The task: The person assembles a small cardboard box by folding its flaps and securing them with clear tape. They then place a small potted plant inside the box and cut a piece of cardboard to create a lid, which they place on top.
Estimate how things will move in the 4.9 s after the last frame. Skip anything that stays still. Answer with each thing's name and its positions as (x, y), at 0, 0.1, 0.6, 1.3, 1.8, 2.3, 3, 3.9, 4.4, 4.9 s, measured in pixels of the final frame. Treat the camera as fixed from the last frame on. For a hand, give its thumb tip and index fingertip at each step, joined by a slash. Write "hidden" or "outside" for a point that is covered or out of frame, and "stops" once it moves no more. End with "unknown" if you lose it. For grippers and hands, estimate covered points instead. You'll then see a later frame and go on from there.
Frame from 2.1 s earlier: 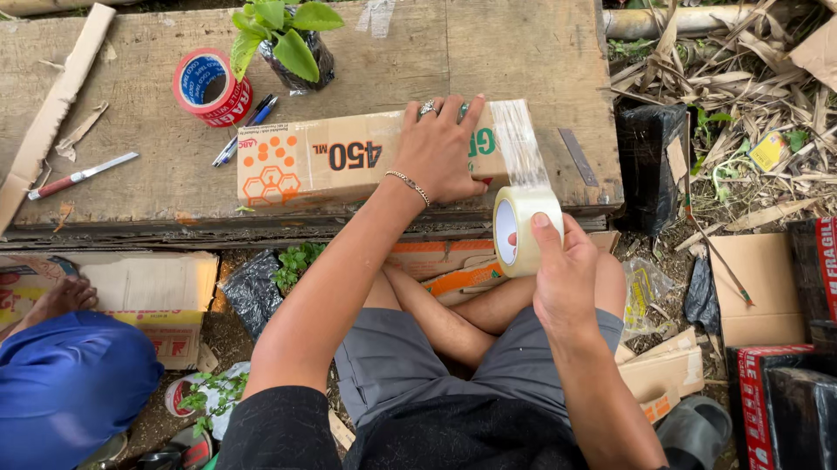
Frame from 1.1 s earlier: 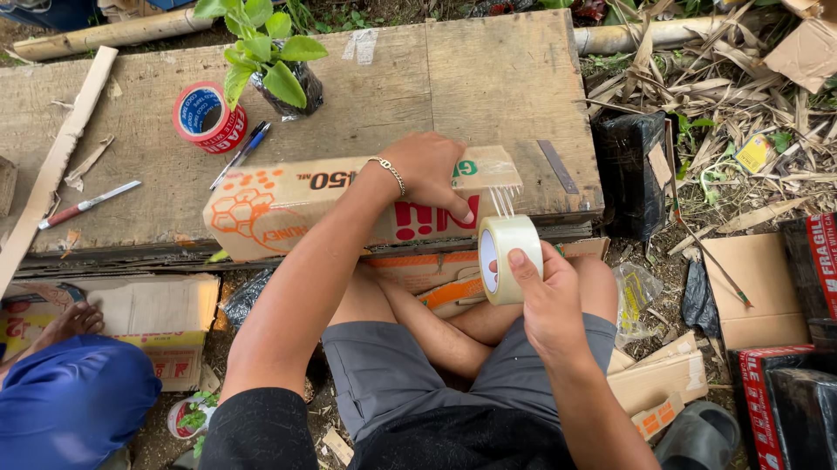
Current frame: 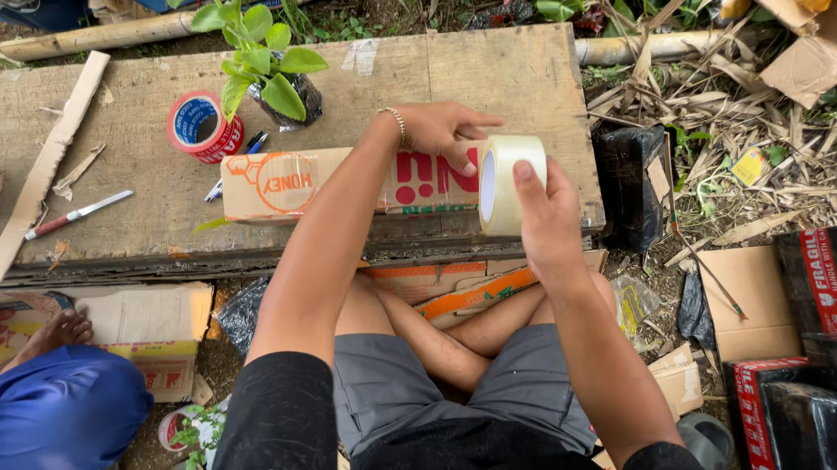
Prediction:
clear tape roll: (513, 185) (516, 182) (516, 206) (506, 275) (488, 269) (489, 262) (486, 262) (492, 287) stops
thin metal blade: (560, 177) (560, 177) (560, 177) (560, 177) (560, 177) (560, 177) (560, 177) (560, 177) (550, 167) (539, 218)
left hand: (472, 176)/(506, 116) (452, 184)/(458, 122) (453, 232)/(458, 139) (451, 231)/(459, 146) (452, 231)/(459, 145) (441, 247)/(499, 174) (453, 213)/(534, 168) (495, 267)/(498, 237) (497, 266)/(508, 250) (499, 271)/(503, 248)
right hand: (527, 164)/(509, 153) (531, 160)/(510, 155) (532, 196)/(522, 168) (518, 265)/(503, 262) (500, 259)/(489, 259) (494, 251)/(484, 254) (492, 263)/(487, 255) (560, 211)/(564, 204) (558, 179)/(570, 175) (577, 217)/(559, 208)

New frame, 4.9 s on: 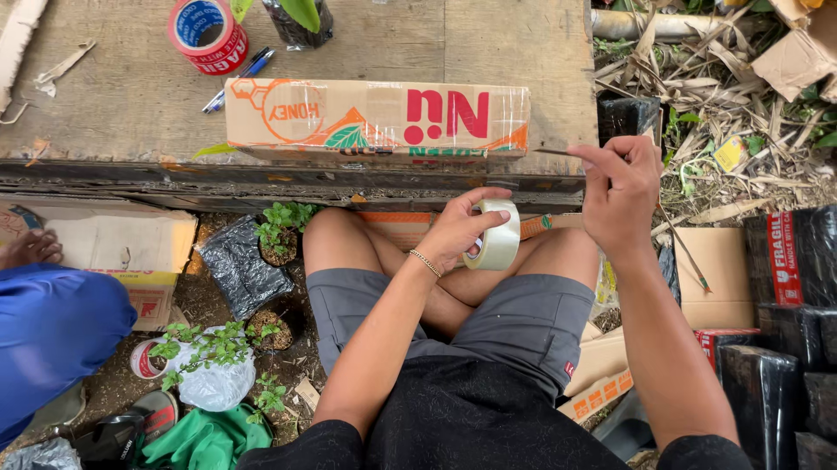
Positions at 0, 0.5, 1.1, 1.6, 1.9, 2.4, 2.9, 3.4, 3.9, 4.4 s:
clear tape roll: (493, 235) (495, 234) (495, 238) (493, 233) (493, 236) (475, 265) (474, 249) (446, 76) (442, 83) (530, 55)
thin metal blade: (560, 153) (521, 181) (576, 143) (550, 127) hidden hidden hidden (556, 120) (556, 120) hidden
left hand: (506, 214)/(510, 194) (505, 214)/(512, 196) (503, 215)/(513, 199) (502, 216)/(511, 197) (502, 216)/(512, 197) (491, 248)/(506, 238) (477, 238)/(497, 219) (400, 54)/(406, 18) (394, 73)/(399, 35) (408, 67)/(396, 36)
right hand: (591, 161)/(576, 149) (545, 185)/(524, 172) (580, 156)/(585, 141) (551, 144)/(558, 135) (500, 156)/(530, 86) (489, 176)/(514, 94) (492, 181)/(515, 94) (491, 151)/(497, 150) (466, 189)/(499, 176) (494, 120)/(523, 93)

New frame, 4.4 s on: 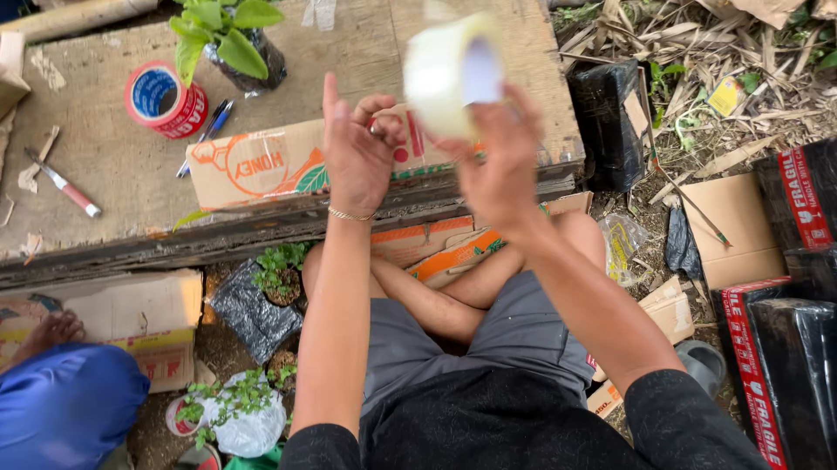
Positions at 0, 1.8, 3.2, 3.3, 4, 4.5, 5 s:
long printed cardboard box: (337, 157) hidden (352, 180) (334, 188) (342, 184) (382, 180) (450, 209)
clear tape roll: (454, 76) (543, 116) stops
long orange cardboard strip: (458, 256) (532, 233) (529, 135) (474, 135) (445, 178) (434, 175) (483, 201)
right hand: (442, 140)/(464, 108) (527, 235)/(527, 226) (496, 139)/(521, 109) (444, 122)/(478, 88) (390, 171)/(433, 136) (436, 152)/(430, 153) (486, 161)/(462, 158)

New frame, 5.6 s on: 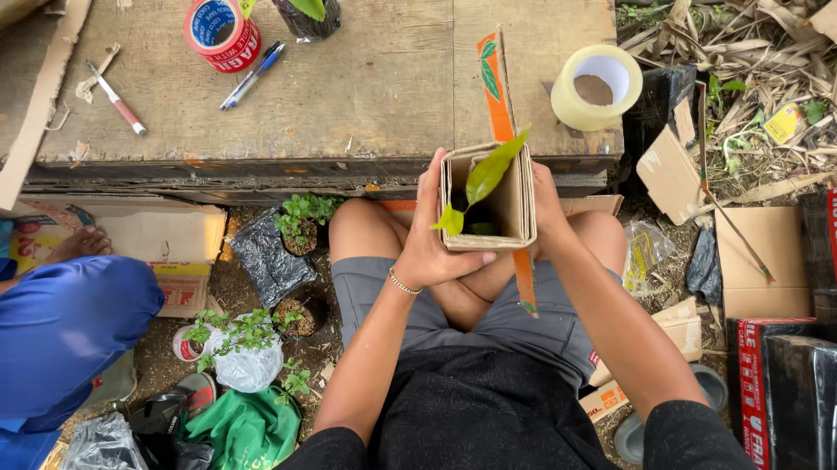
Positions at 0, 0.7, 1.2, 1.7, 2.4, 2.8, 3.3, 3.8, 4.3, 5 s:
long printed cardboard box: (487, 196) (474, 226) (488, 220) (476, 221) (480, 245) (494, 242) (486, 205) (485, 223) (480, 260) (472, 254)
long orange cardboard strip: (509, 163) (631, 200) (635, 239) stops
Nu Green Tea cardboard piece: (670, 174) (670, 174) (672, 164) (764, 160) (452, 102) (434, 107) stops
left hand: (493, 256)/(439, 152) (480, 281)/(434, 181) (496, 290)/(441, 163) (491, 288)/(429, 170) (485, 292)/(439, 199) (496, 298)/(456, 188) (495, 264)/(446, 156) (475, 293)/(437, 170) (459, 348)/(412, 227) (393, 127)/(338, 95)
right hand: (510, 157)/(496, 160) (605, 183)/(602, 177) (630, 181)/(631, 161) (763, 162)/(777, 139) (511, 117)/(528, 87) (544, 215)/(512, 182) (527, 169)/(501, 156) (536, 191)/(499, 166) (556, 251)/(521, 199) (493, 139)/(498, 122)

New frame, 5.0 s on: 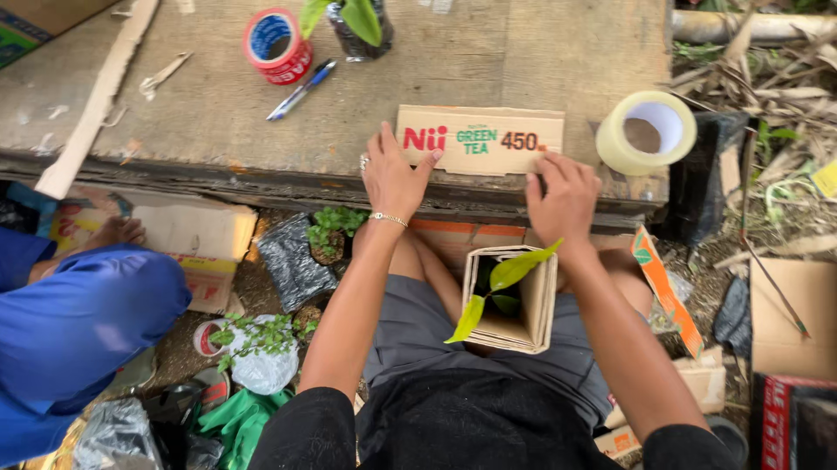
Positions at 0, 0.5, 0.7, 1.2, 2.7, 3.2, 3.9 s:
clear tape roll: (646, 132) (646, 132) (651, 134) (588, 64) (599, 59) stops
thin metal blade: hidden hidden hidden hidden (599, 189) (609, 116) (594, 146)
Nu Green Tea cardboard piece: (480, 140) (481, 136) (475, 140) (459, 131) (451, 100) (574, 98) (540, 128)
left hand: (434, 155)/(385, 120) (432, 149)/(394, 126) (425, 150)/(388, 128) (412, 148)/(380, 120) (389, 104)/(379, 97) (497, 177)/(495, 159) (452, 137)/(457, 128)
right hand: (532, 178)/(539, 162) (580, 187)/(593, 162) (626, 172)/(649, 148) (592, 98)/(600, 65) (610, 204)/(614, 196) (594, 139)/(589, 135) (587, 175)/(582, 170)

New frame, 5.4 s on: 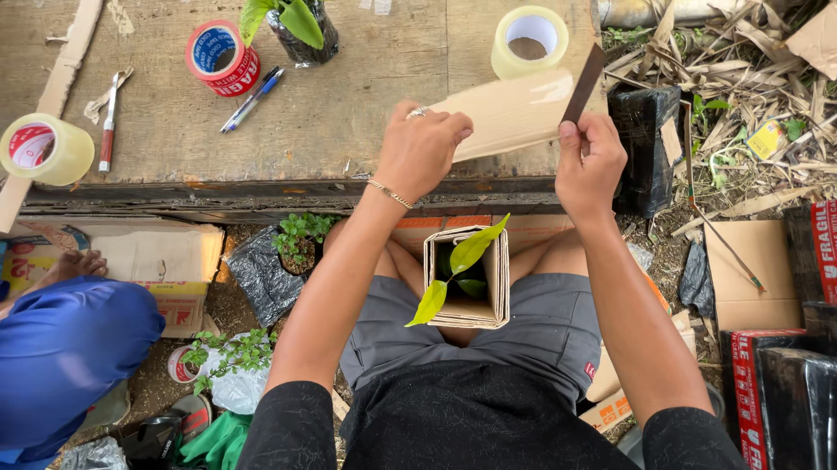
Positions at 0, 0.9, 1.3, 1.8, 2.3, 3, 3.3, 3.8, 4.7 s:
thin metal blade: (583, 86) (547, 155) (589, 100) (541, 81) (545, 80) (544, 85) (543, 83) (541, 92) (532, 135)
left hand: (461, 137)/(464, 119) (441, 130)/(433, 39) (467, 115)/(465, 108) (479, 123)/(482, 117) (476, 124)/(481, 119) (519, 117)/(515, 115) stops
right hand: (565, 122)/(569, 126) (543, 161)/(547, 157) (564, 136)/(568, 145) (535, 122)/(543, 131) (530, 117)/(543, 128) (532, 124)/(541, 140) (531, 125)/(539, 139) (527, 131)/(538, 143) (520, 169)/(530, 177)

